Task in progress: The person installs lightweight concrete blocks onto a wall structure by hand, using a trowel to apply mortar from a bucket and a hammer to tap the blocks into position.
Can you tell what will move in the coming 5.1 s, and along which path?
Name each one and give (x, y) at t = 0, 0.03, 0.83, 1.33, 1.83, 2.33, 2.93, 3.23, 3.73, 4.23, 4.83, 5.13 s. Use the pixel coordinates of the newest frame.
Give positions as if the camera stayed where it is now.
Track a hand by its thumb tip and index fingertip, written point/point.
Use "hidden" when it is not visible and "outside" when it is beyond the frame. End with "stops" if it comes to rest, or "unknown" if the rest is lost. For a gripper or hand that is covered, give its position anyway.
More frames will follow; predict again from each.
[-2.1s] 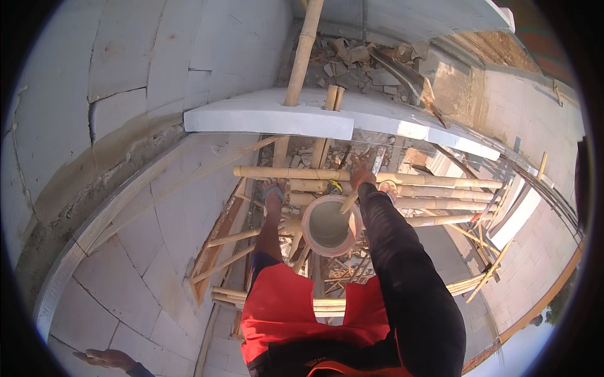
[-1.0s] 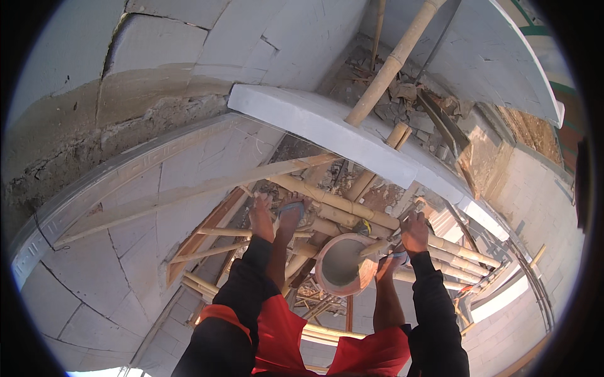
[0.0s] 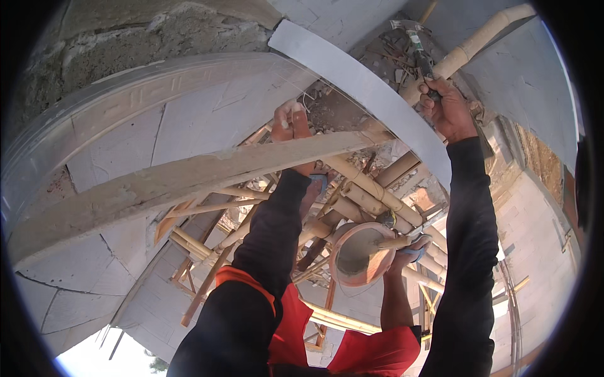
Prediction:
claw hammer with green and black handle: (419, 53) (416, 52) (362, 40) (357, 30) (366, 21) (344, 36) (336, 32) (338, 38) (348, 30) (345, 28) (336, 35) (333, 36)
left hand: (296, 99)/(293, 94) (301, 101)/(294, 93) (319, 79)/(311, 52) stops
right hand: (433, 71)/(432, 76) (425, 66)/(425, 74) (357, 51)/(358, 53) (351, 36)/(356, 34) (350, 35)/(354, 35) (347, 36)/(350, 39) (346, 32)/(349, 35) (346, 33)/(351, 36) (351, 31)/(354, 32) (353, 41)/(352, 36) (341, 30)/(345, 34) (335, 37)/(341, 38)

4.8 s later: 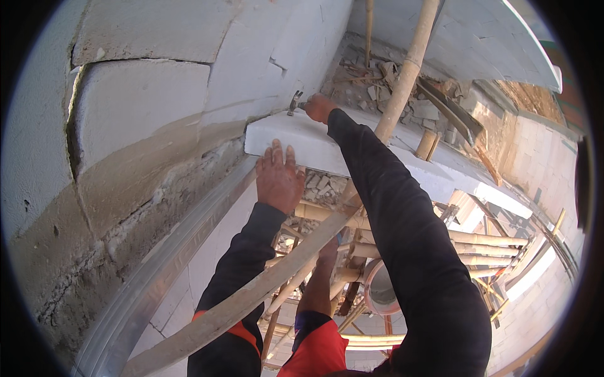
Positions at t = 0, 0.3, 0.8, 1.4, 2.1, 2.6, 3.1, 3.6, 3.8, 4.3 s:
claw hammer with green and black handle: (302, 106) (300, 108) (311, 88) (311, 80) (323, 93) (433, 97) (468, 190) (459, 192) (445, 174) (369, 150)
left hand: (301, 170)/(288, 147) (301, 170)/(288, 147) (301, 173)/(288, 148) (301, 172)/(287, 147) (300, 174)/(287, 148) (298, 162)/(285, 144) (372, 235)/(359, 222) (404, 176)/(389, 153) (406, 186)/(395, 167) (327, 144)/(317, 140)
right hand: (304, 100)/(310, 100) (302, 109)/(308, 106) (313, 104)/(315, 107) (312, 93)/(314, 95) (326, 95)/(331, 100) (432, 129)/(436, 142) (465, 210)/(462, 221) (460, 216)/(465, 211) (451, 200)/(456, 195) (391, 175)/(400, 156)

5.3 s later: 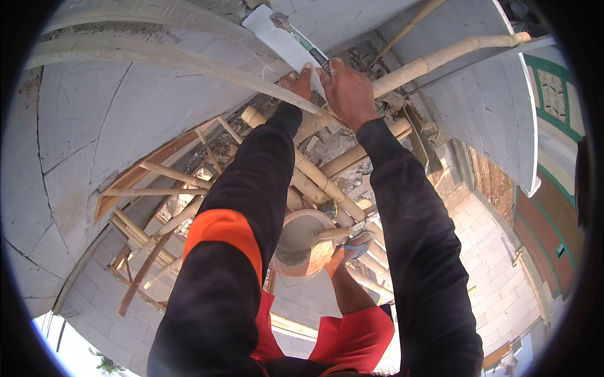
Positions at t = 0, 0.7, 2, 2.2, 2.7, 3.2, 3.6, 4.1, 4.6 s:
claw hammer with green and black handle: (308, 46) (424, 190) (360, 213) (361, 214) (366, 195) (375, 191) (362, 195) (373, 195) (366, 197)
left hand: (310, 67)/(305, 71) (297, 64)/(291, 74) (269, 120)/(266, 120) (335, 165)/(337, 149) (365, 121)/(360, 96) (367, 123)/(360, 97) (364, 121)/(357, 90) stops
right hand: (321, 76)/(332, 68) (418, 203)/(409, 205) (362, 231)/(368, 228) (361, 232)/(368, 229) (372, 210)/(380, 204) (376, 208)/(385, 202) (367, 214)/(376, 208) (378, 212)/(387, 206) (376, 214)/(383, 207)

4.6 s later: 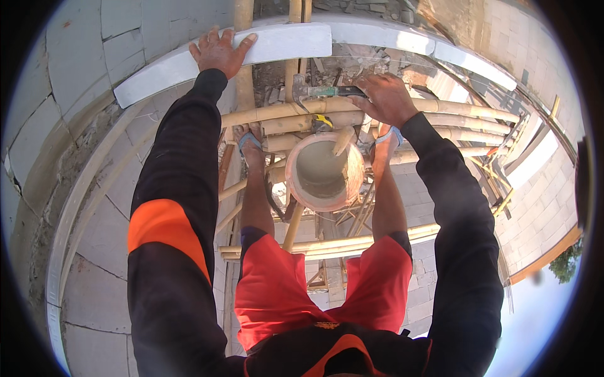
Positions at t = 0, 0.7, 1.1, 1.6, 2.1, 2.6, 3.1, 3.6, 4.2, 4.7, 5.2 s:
claw hammer with green and black handle: (327, 91) (328, 56) (333, 33) (192, 17) (168, 26) (168, 35) (171, 33) (147, 38) (182, 28) (372, 41) (370, 54)
left hand: (254, 41)/(229, 31) (261, 39)/(235, 32) (262, 36)/(237, 27) (328, 41)/(299, 19) (314, 27)/(284, 8) (307, 28)/(285, 12) (302, 28)/(285, 13) (310, 28)/(283, 9) (320, 35)/(291, 17) (230, 114)/(228, 109) (102, 174)/(103, 169)
right hand: (353, 97)/(357, 83) (344, 76)/(354, 69) (342, 58)/(354, 60) (211, 17)/(217, 7) (172, 24)/(180, 25) (170, 31)/(178, 31) (172, 30)/(179, 30) (154, 38)/(154, 30) (216, 36)/(219, 22) (377, 67)/(388, 74) (375, 78)/(383, 88)

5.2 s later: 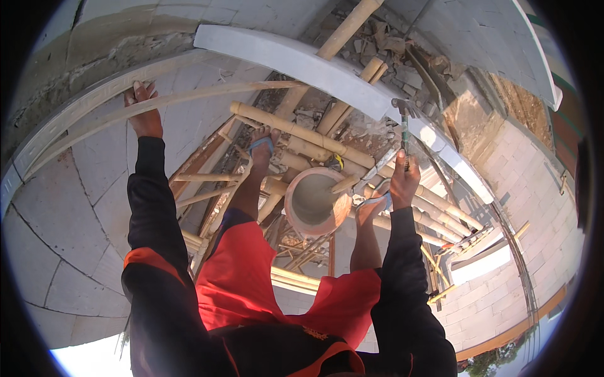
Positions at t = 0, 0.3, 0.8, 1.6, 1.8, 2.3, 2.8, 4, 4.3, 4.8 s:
claw hammer with green and black handle: (405, 135) (402, 135) (404, 138) (395, 140) (395, 136) (388, 133) (370, 126) (392, 172) (388, 168) (376, 130)
left hand: (139, 85)/(139, 82) (139, 82)/(139, 81) (180, 102)/(182, 100) (339, 82)/(329, 58) (339, 79)/(329, 55) (332, 77)/(327, 54) (335, 78)/(330, 56) (338, 86)/(328, 57) stops
right hand: (401, 152)/(400, 161) (398, 153)/(397, 161) (398, 153)/(398, 160) (389, 160)/(392, 164) (390, 155)/(389, 161) (386, 153)/(387, 156) (371, 147)/(378, 147) (390, 194)/(391, 195) (386, 185)/(388, 186) (377, 155)/(383, 152)

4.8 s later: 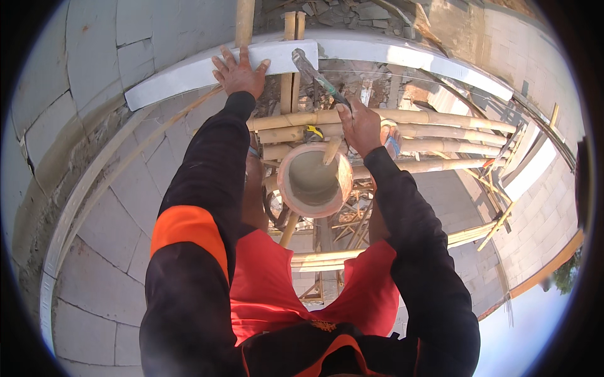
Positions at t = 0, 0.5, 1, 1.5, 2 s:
claw hammer with green and black handle: (323, 81) (316, 76) (333, 82) (406, 131) (463, 138)
left hand: (267, 62)/(243, 45) (269, 62)/(244, 45) (275, 61)/(248, 43) (245, 167)/(217, 148) (87, 357)/(83, 363)
right hand: (337, 106)/(346, 99) (328, 97)/(337, 94) (343, 103)/(353, 104) (402, 145)/(413, 144) (458, 154)/(465, 151)

